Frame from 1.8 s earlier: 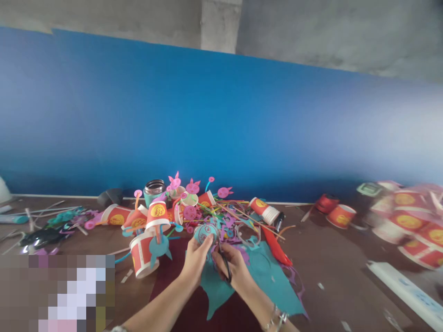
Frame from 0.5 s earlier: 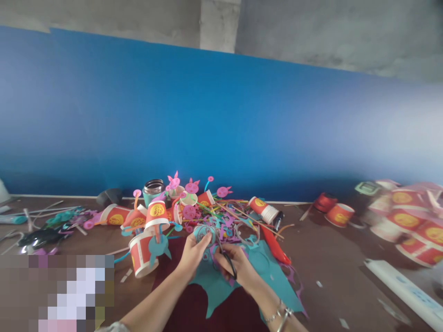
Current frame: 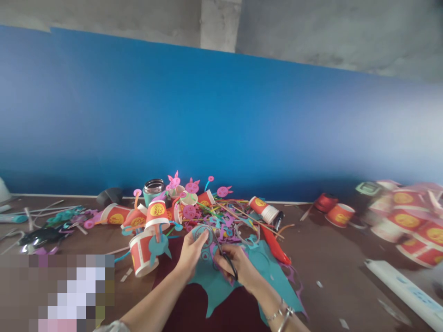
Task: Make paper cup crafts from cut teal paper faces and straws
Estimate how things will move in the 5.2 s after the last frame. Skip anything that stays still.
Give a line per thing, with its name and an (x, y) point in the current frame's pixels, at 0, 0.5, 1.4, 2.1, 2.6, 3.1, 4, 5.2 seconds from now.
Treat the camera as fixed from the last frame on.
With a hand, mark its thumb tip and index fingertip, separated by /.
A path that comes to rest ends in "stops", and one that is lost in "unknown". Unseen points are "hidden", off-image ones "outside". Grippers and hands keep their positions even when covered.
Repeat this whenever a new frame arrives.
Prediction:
teal paper face cutout: (203, 234) (201, 234) (202, 237) (209, 227) (206, 229) stops
black-handled scissors: (225, 255) (225, 256) (226, 257) (232, 249) (224, 255) stops
left hand: (210, 230)/(209, 236) (211, 232)/(207, 239) (211, 236)/(210, 239) (210, 232)/(212, 234) (214, 233)/(214, 247) unknown
right hand: (211, 257)/(218, 263) (213, 260)/(219, 266) (217, 261)/(220, 268) (222, 252)/(225, 258) (211, 255)/(216, 260) stops

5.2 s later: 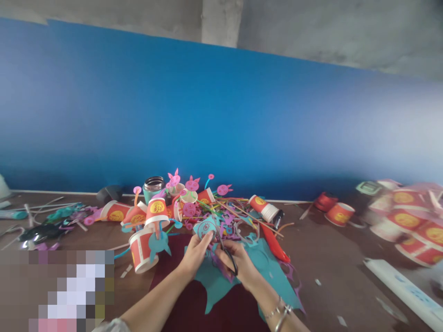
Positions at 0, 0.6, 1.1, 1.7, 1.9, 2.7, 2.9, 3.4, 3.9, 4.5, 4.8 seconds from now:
left hand: (213, 231)/(214, 241) (213, 231)/(212, 239) (212, 231)/(213, 235) stops

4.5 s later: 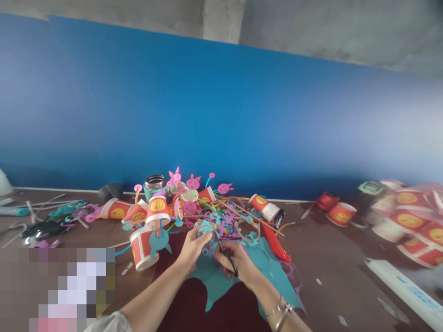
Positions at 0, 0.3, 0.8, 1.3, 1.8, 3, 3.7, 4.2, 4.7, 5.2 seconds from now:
right hand: (212, 255)/(218, 260) (213, 255)/(218, 260) (213, 255)/(219, 260) (213, 255)/(219, 260) (214, 257)/(218, 260) (214, 255)/(218, 245) (214, 256)/(218, 248) (215, 256)/(217, 247) (217, 259)/(218, 250) (218, 259)/(219, 251)

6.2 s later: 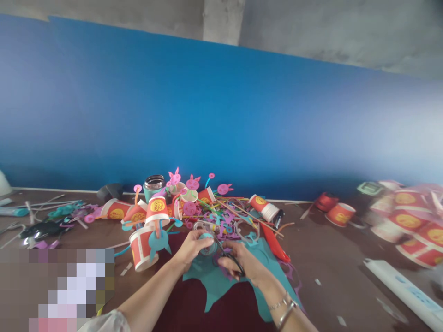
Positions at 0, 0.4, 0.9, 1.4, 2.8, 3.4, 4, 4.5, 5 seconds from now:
teal paper face cutout: (207, 242) (208, 243) (207, 243) (207, 240) (192, 297) stops
black-handled scissors: (228, 255) (228, 254) (228, 255) (234, 245) (248, 234) (245, 233) (247, 233) (244, 235) (240, 238)
purple paper scrap: hidden hidden hidden (226, 263) (232, 236) (225, 235) stops
left hand: (217, 240)/(214, 242) (218, 239)/(215, 243) (217, 242)/(212, 245) (216, 236)/(214, 239) (219, 220)/(225, 218) (208, 259)/(215, 250) (219, 288)/(218, 271) (215, 257)/(215, 259) (208, 227)/(209, 229)
right hand: (218, 261)/(219, 256) (219, 258)/(220, 255) (219, 263)/(221, 260) (223, 245)/(225, 244) (245, 236)/(247, 238) (241, 238)/(247, 239) (245, 236)/(246, 227) (240, 235)/(236, 233) (217, 275)/(202, 258)

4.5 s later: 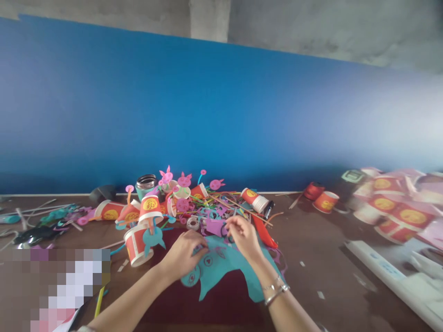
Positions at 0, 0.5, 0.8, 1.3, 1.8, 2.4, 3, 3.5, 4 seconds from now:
red paper cup with blue straw arms: (139, 245) (139, 245) (139, 245) (139, 245) (139, 245) (141, 235) (147, 236) (109, 221) (130, 201)
red paper cup with teal spiky cutout: (151, 209) (151, 209) (151, 209) (151, 209) (151, 209) (157, 204) (155, 205) (138, 231) (138, 231)
left hand: (208, 248)/(208, 250) (200, 221)/(202, 223) (213, 230)/(216, 231) (212, 234)/(216, 235) (192, 245)/(194, 246) (142, 232)/(108, 223) (152, 231)/(137, 219) (114, 233)/(119, 211) (137, 205)/(121, 180)
right hand: (231, 226)/(227, 224) (210, 264)/(195, 250) (209, 275)/(187, 267) (211, 270)/(192, 267) (209, 266)/(195, 259) (210, 253)/(200, 249) (211, 252)/(201, 249) (215, 246)/(206, 245) (221, 233)/(214, 232)

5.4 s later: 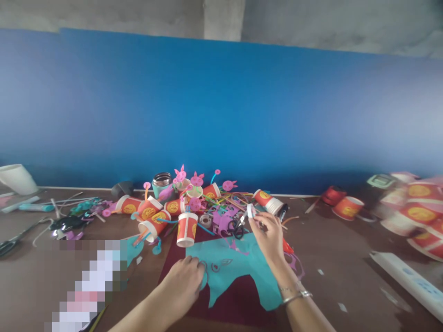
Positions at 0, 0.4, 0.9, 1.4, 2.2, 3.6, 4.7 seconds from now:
white tape roll: (251, 213) (245, 218) (239, 215) (233, 219) (232, 223) (244, 221) hidden
left hand: (194, 287)/(203, 280) (193, 285)/(202, 282) (221, 242)/(227, 231) (226, 233)/(231, 229) (226, 229)/(228, 232) (222, 219)/(224, 220) (186, 224)/(164, 206)
right hand: (251, 219)/(251, 221) (250, 218)/(247, 223) (240, 224)/(238, 224) (232, 232)/(229, 229) (233, 232)/(229, 233) (248, 224)/(244, 222) (242, 221)/(242, 224)

